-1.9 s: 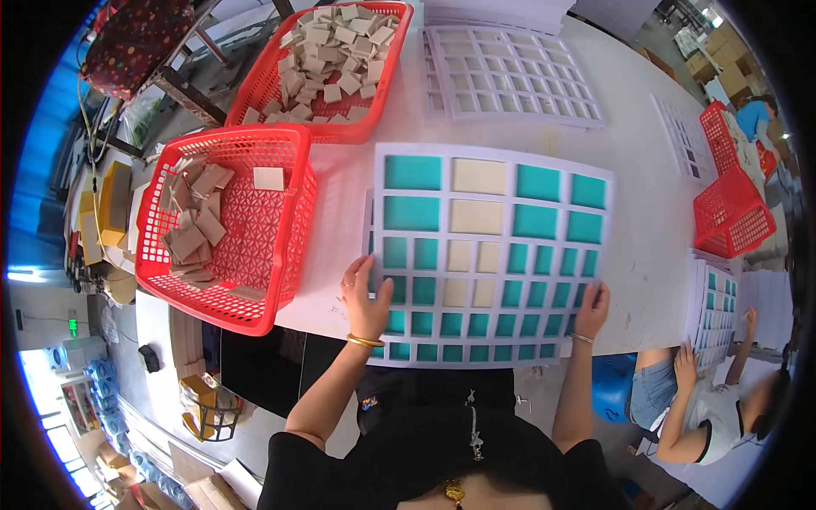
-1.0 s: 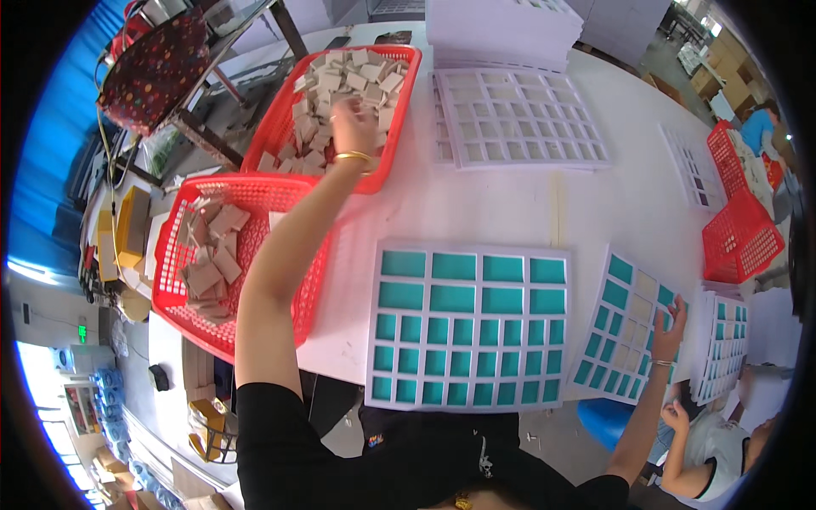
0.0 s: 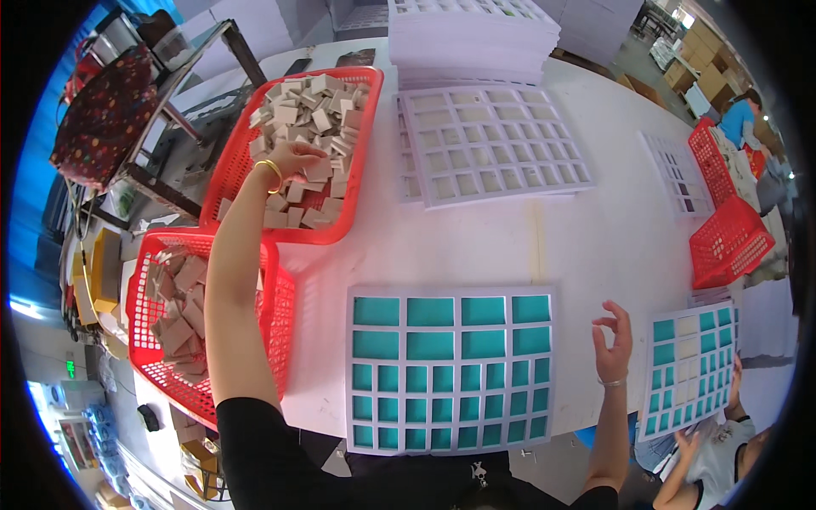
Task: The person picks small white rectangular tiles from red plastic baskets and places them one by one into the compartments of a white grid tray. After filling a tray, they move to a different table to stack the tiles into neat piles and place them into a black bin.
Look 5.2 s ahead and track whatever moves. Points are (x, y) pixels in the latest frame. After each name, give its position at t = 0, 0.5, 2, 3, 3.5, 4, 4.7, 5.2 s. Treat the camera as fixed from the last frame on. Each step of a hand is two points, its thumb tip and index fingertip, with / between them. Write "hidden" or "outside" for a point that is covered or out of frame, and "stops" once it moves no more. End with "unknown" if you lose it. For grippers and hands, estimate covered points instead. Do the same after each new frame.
small white tile: hidden (356, 200) (442, 377) (423, 377) stops
small white tile: hidden hidden hidden (439, 349) (423, 375) (421, 377) (435, 376) hidden
small white tile: hidden hidden hidden (402, 390) (370, 389) (376, 384) (384, 387) (388, 392)
left hand: (317, 158)/(325, 156) (360, 207)/(365, 181) (308, 198)/(309, 189) (421, 353)/(427, 341) (369, 377)/(370, 372) (379, 379)/(380, 378) (385, 381)/(385, 381) (389, 385)/(389, 384)
right hand: (597, 329)/(609, 305) (420, 268)/(433, 226) (447, 382)/(444, 372) (447, 350)/(449, 337) (429, 370)/(430, 360) (427, 367)/(429, 365) (432, 381)/(433, 381) (424, 375)/(420, 368)

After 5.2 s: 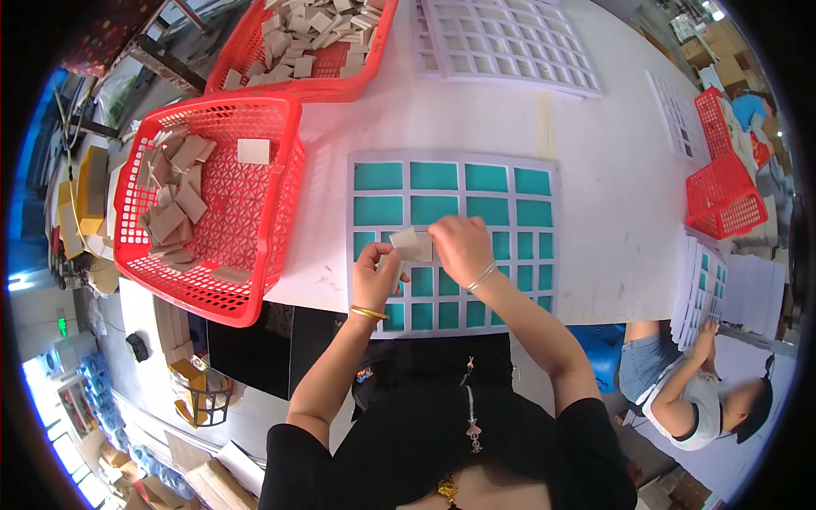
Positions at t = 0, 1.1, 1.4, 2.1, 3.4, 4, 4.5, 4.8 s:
small white tile: (405, 242) (398, 279) (382, 283) (425, 280) stops
small white tile: hidden hidden (386, 287) (460, 281) (443, 281) (445, 281) stops
large white rectangular tile: hidden hidden hidden hidden (230, 185) (270, 181) (300, 164) (408, 121)
large white rectangular tile: hidden hidden hidden hidden (244, 195) (271, 186) (305, 167) (417, 116)
left hand: (397, 251)/(396, 251) (405, 275)/(400, 260) (360, 266)/(376, 257) (167, 228)/(155, 214) (223, 192)/(221, 186) (207, 177)/(209, 169) (285, 193)/(275, 173) (381, 118)/(379, 97)
right hand: (434, 240)/(431, 232) (423, 282)/(418, 258) (405, 301)/(397, 278) (468, 283)/(462, 273) (431, 286)/(423, 274) (281, 170)/(283, 148) (320, 174)/(331, 153) (435, 139)/(450, 111)

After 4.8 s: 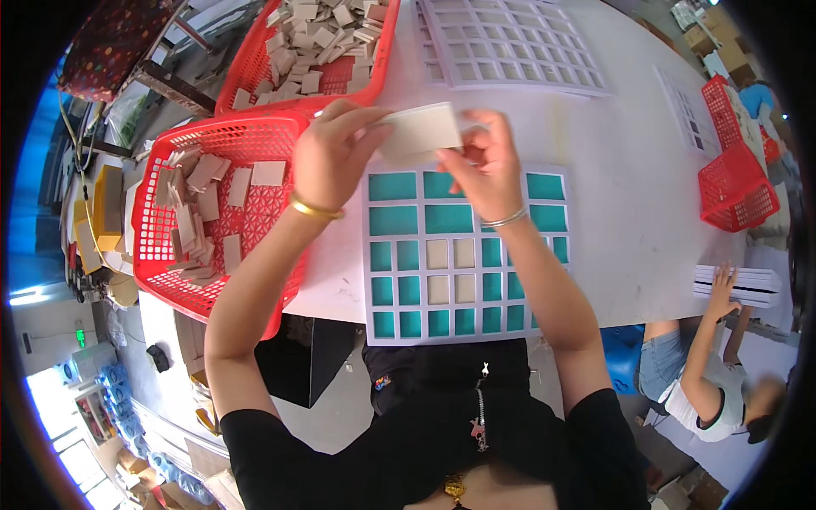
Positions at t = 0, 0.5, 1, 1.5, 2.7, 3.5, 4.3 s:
white grid tray with teal compartments: (468, 254) (468, 254) (468, 254) (468, 254) (645, 257) (655, 249) (655, 249)
white grid tray: (516, 42) (516, 42) (516, 42) (516, 42) (516, 42) (525, 93) (479, 235)
white grid tray: (426, 46) (426, 46) (426, 46) (426, 46) (426, 46) (421, 89) hidden
large white rectangular tile: (418, 130) (439, 186) (445, 187) (657, 204) stops
large white rectangular tile: (425, 127) (529, 199) (448, 217) (443, 219) (656, 226) stops
left hand: (388, 133)/(385, 113) (431, 173)/(430, 170) (426, 182)/(429, 184) (410, 179)/(416, 169) (528, 176)/(533, 157) (397, 151)/(389, 131) (417, 298)/(419, 286)
right hand: (443, 151)/(456, 122) (541, 209)/(552, 193) (465, 218)/(461, 203) (463, 223)/(448, 202) (685, 262)/(699, 260) (589, 173)/(601, 164) (516, 318)/(518, 301)

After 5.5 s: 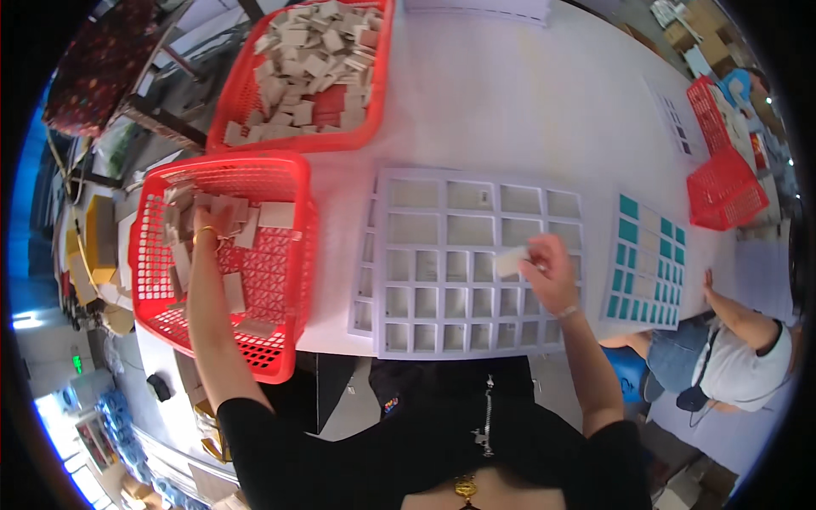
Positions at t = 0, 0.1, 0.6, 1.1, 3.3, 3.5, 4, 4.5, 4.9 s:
small white tile: (511, 261) (487, 258) (455, 266) hidden (457, 266) stops
large white rectangular tile: hidden (234, 215) (231, 246) (392, 257) (474, 197) stops
large white rectangular tile: hidden hidden (240, 233) (413, 232) (466, 231) stops
left hand: (229, 207)/(212, 205) (238, 205)/(222, 203) (226, 240)/(222, 226) (398, 237)/(396, 210) (443, 198)/(456, 198) (452, 151)/(465, 149) (338, 83)/(348, 50) (329, 82)/(326, 66) (323, 69)/(329, 62)
right hand: (526, 263)/(530, 242) (499, 256)/(500, 243) (463, 263)/(456, 255) (427, 244)/(427, 216) (479, 237)/(474, 231) (483, 251)/(475, 239) (477, 256)/(471, 243) (477, 256)/(472, 244) (476, 227)/(472, 205)

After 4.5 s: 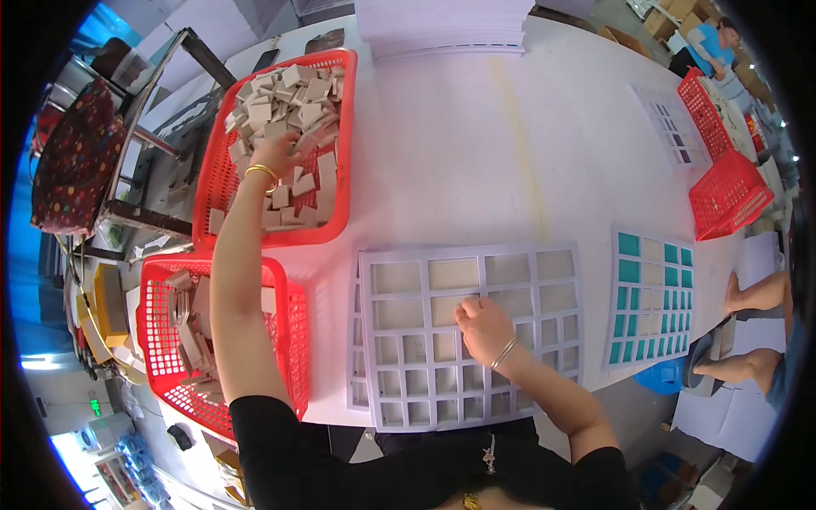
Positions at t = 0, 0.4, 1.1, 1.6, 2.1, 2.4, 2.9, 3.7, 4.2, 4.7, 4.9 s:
small white tile: hidden (280, 146) (476, 295) (492, 318) (473, 338) (469, 338) (470, 341) (471, 348) stops
small white tile: hidden hidden hidden (370, 351) (404, 357) (412, 354) (440, 375) (443, 388) stops
small white tile: hidden hidden hidden (374, 344) (413, 355) (421, 352) (449, 368) (486, 361) (475, 381) stops
left hand: (300, 156)/(296, 138) (281, 162)/(289, 149) (465, 291)/(462, 281) (359, 340)/(362, 340) (396, 347)/(395, 345) (407, 343)/(405, 341) (431, 359)/(426, 352) (433, 370)/(425, 368) (429, 370)/(434, 359) (418, 384)/(426, 373) (369, 359)/(361, 347)
right hand: (467, 326)/(461, 314) (460, 306)/(453, 284) (499, 301)/(503, 292) (500, 317)/(506, 295) (483, 331)/(473, 323) (475, 339)/(470, 328) (456, 365)/(447, 342) (493, 345)/(492, 331) (479, 367)/(476, 360) (478, 382)/(476, 375) (499, 372)/(497, 355)

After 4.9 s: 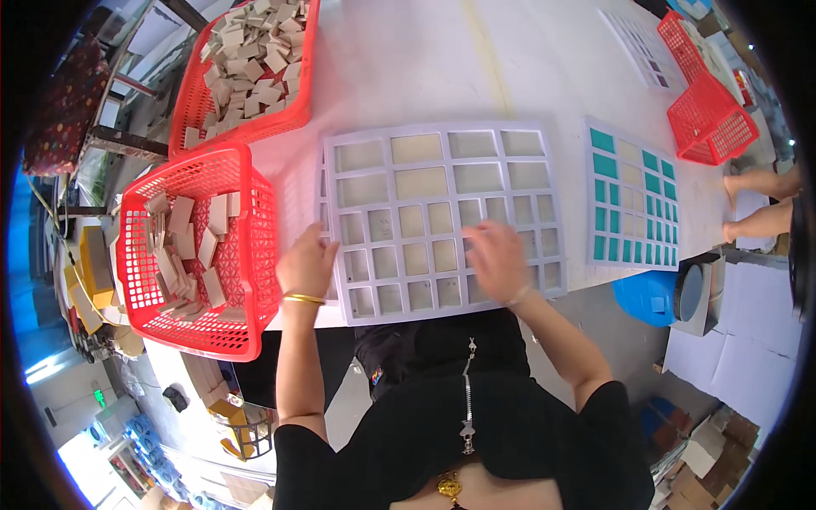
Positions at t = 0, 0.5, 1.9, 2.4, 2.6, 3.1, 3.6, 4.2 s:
white grid tray: (441, 218) (438, 216) (649, 200) stops
small white tile: hidden hidden (441, 248) (434, 212) (428, 218) (428, 218) (426, 216) (424, 213)
small white tile: hidden hidden (438, 252) (370, 230) (385, 218) (399, 221) stops
left hand: (336, 246)/(329, 235) (337, 270)/(325, 263) (452, 257)/(427, 220) (380, 236)/(362, 209) (382, 224)/(376, 206) (393, 211)/(390, 195) (359, 206)/(358, 198) (286, 64)/(278, 59)
right hand: (474, 255)/(470, 235) (548, 240)/(560, 229) (455, 254)/(453, 228) (445, 206)/(442, 194) (438, 212)/(431, 204) (427, 220)/(418, 209) (392, 234)/(387, 218) (410, 244)/(411, 238)

